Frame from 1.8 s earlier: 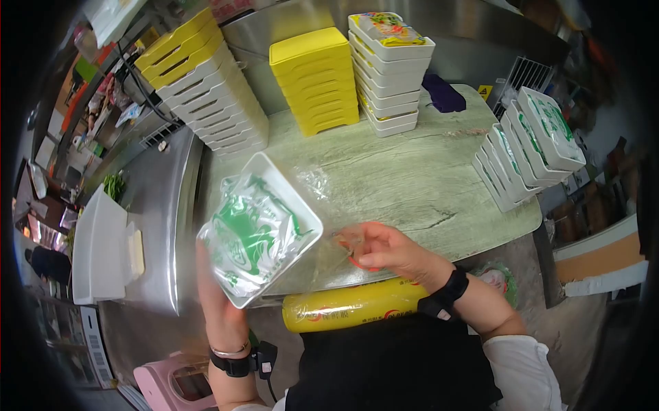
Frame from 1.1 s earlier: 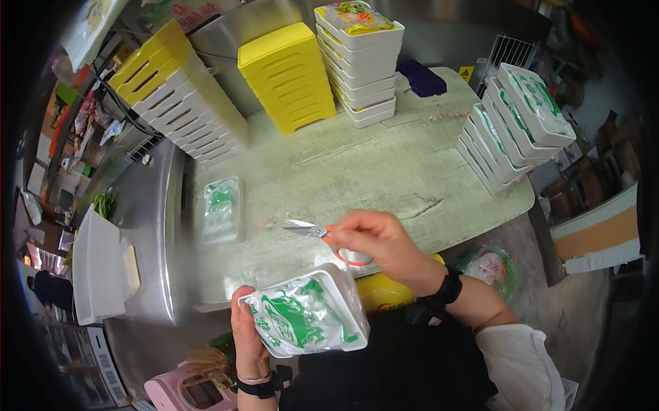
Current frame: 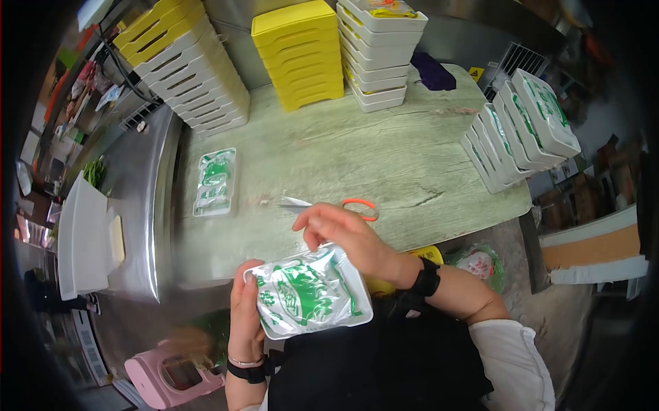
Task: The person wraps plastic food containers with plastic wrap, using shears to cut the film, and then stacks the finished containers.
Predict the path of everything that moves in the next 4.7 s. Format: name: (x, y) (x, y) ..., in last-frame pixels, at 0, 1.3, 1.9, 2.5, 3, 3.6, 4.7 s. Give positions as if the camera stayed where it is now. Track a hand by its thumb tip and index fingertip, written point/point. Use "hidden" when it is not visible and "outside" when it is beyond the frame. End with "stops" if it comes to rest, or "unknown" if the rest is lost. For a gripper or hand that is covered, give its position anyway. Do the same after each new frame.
white tray with green-printed noodle packet: (309, 294) (347, 211) (349, 306) (354, 325) (335, 306) (344, 300) (552, 105)
left hand: (250, 272)/(261, 261) (268, 278)/(270, 274) (271, 283)/(273, 279) (316, 258)/(322, 251) (279, 264)/(303, 252) (316, 285)/(329, 253) (289, 269)/(288, 255)
right hand: (313, 224)/(296, 232) (357, 169)/(358, 193) (343, 256)/(350, 266) (335, 274)/(341, 281) (337, 266)/(340, 267) (344, 267)/(350, 265) (579, 113)/(572, 115)

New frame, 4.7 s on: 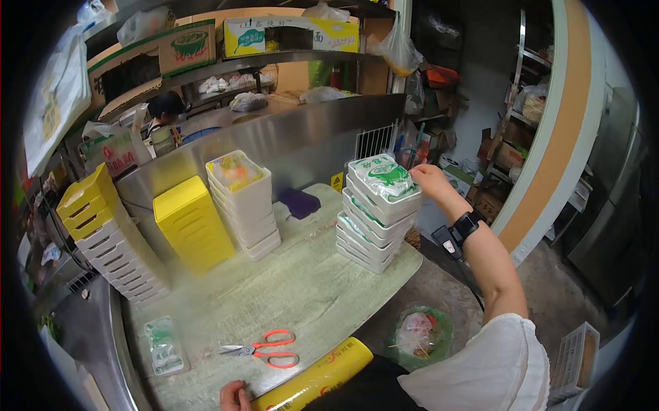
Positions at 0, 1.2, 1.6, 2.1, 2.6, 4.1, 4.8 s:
white tray with green-printed noodle packet: (165, 345) (165, 345) (163, 341) (238, 338) (249, 348) stops
orange-handled shears: (259, 349) (252, 352) (292, 286) (299, 275) stops
yellow roll of plastic wrap: (312, 379) (312, 379) (312, 379) (312, 379) (312, 393) (309, 389) (306, 393)
left hand: (245, 395)/(241, 385) (209, 388)/(194, 379) (181, 360)/(143, 352) (239, 372)/(207, 339) (278, 408)/(265, 393) (282, 404)/(274, 401) outside/(253, 407)
right hand: (411, 168)/(408, 173) (270, 361)/(250, 349) (307, 297)/(295, 288) (314, 296)/(307, 278) (346, 370)/(341, 363) (352, 354)/(353, 355) (345, 350)/(345, 351)

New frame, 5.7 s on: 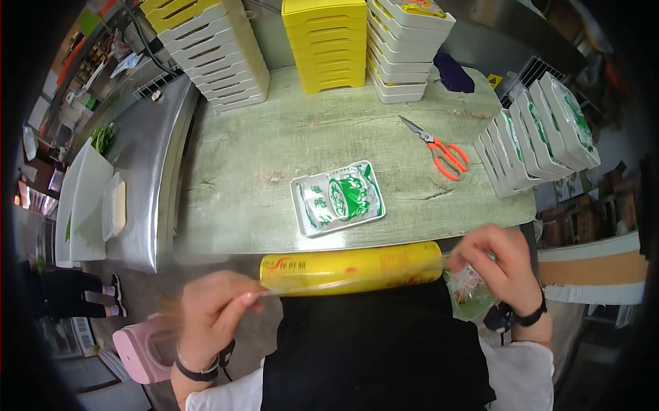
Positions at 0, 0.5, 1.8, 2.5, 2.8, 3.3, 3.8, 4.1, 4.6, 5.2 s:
white tray with green-printed noodle packet: (338, 198) (338, 198) (338, 198) (354, 228) (355, 236) (355, 237) (355, 230) (348, 229) (348, 255) (352, 290)
left hand: (256, 295)/(259, 295) (236, 198)/(228, 206) (275, 164)/(265, 179) (309, 180)/(304, 191) (302, 196)/(298, 204) (303, 214)/(313, 212) (305, 204)/(316, 214) (295, 201)/(315, 213) (309, 228)/(322, 228) (339, 255)/(353, 239)
right hand: (469, 253)/(468, 252) (410, 157)/(416, 143) (386, 137)/(393, 138) (384, 167)/(388, 170) (392, 185)/(393, 186) (394, 204)/(386, 207) (393, 191)/(393, 209) (381, 178)/(376, 205) (389, 200)/(385, 226) (389, 228)/(394, 250)

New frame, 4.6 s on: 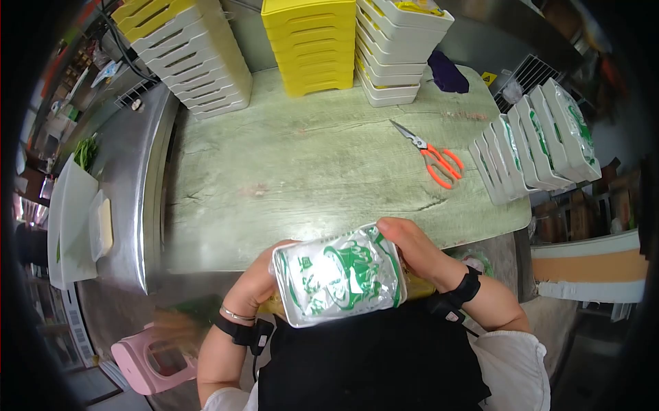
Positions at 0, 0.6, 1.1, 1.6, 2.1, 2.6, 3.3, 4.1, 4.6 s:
white tray with green-printed noodle packet: (339, 274) (345, 319) (356, 326) (351, 325) (346, 325) (345, 319) (342, 323) (356, 326) (355, 301)
left hand: (297, 249)/(310, 246) (328, 291)/(342, 270) (334, 303)/(350, 279) (320, 311)/(333, 283) (318, 310)/(329, 280) (315, 305)/(324, 275) (322, 301)/(327, 254) (363, 280)/(366, 243) (258, 302)/(243, 292)
right hand: (380, 222)/(376, 247) (380, 263)/(386, 279) (421, 282)/(427, 260) (415, 222)/(408, 225) (413, 263)/(404, 269) (417, 226)/(408, 233) (338, 280)/(328, 283) (364, 269)/(368, 268) (364, 248)/(363, 256)

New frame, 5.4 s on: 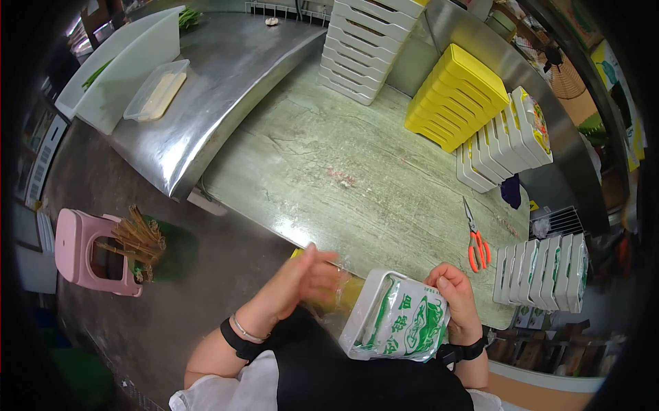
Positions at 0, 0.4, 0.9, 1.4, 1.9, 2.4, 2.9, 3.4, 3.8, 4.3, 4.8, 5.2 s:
white tray with green-printed noodle packet: (396, 317) (395, 313) (388, 315) (383, 319) (405, 317) (392, 296) (424, 248) (435, 254) (443, 245) (449, 205) (383, 181) (366, 185)
orange-handled shears: (475, 235) (475, 235) (475, 235) (475, 235) (475, 235) (473, 235) (467, 287) (416, 335) (349, 307) (293, 290) (390, 233) (379, 227)
left hand: (311, 247)/(338, 258) (326, 267)/(319, 271) (361, 259)/(362, 265) (370, 287)/(379, 275) (382, 294)/(382, 249) (366, 260)/(368, 256) (405, 199)/(407, 206) (415, 205)/(419, 212) (414, 192)/(422, 202) (409, 157)/(420, 169) (343, 148)/(367, 151) (325, 154)/(350, 153)
right hand: (439, 279)/(431, 281) (436, 278)/(432, 281) (430, 285)/(430, 284) (424, 285)/(422, 284) (428, 282)/(426, 283) (482, 250)/(487, 244) (478, 296)/(482, 276) (436, 355)/(444, 327) (371, 330)/(372, 296) (308, 291)/(309, 265) (417, 262)/(414, 236) (430, 256)/(423, 248)

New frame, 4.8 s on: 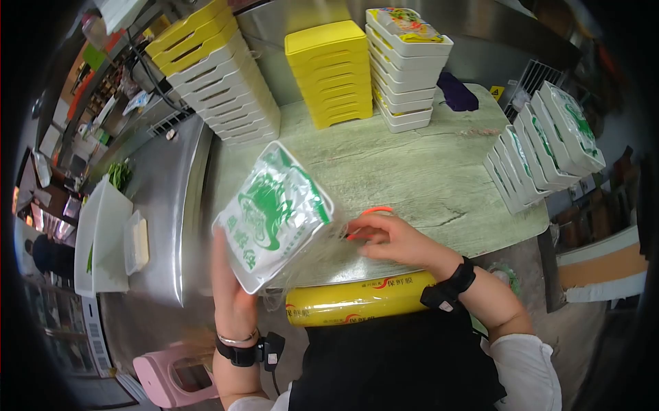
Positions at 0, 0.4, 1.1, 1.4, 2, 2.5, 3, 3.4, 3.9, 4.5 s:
white tray with green-printed noodle packet: (273, 217) (263, 229) (268, 252) (271, 262) (324, 322) (338, 337) (330, 282) (345, 285) (375, 233) (393, 251)
left hand: (220, 225)/(248, 206) (213, 237)/(237, 217) unknown
right hand: (360, 253)/(347, 231) (362, 243)/(353, 239) (371, 255)/(369, 255) (384, 253)/(383, 252) (359, 271)/(361, 270) (330, 304)/(312, 284) (360, 248)/(363, 246) (359, 244)/(371, 257) (387, 194)/(383, 217) (401, 215)/(395, 230)

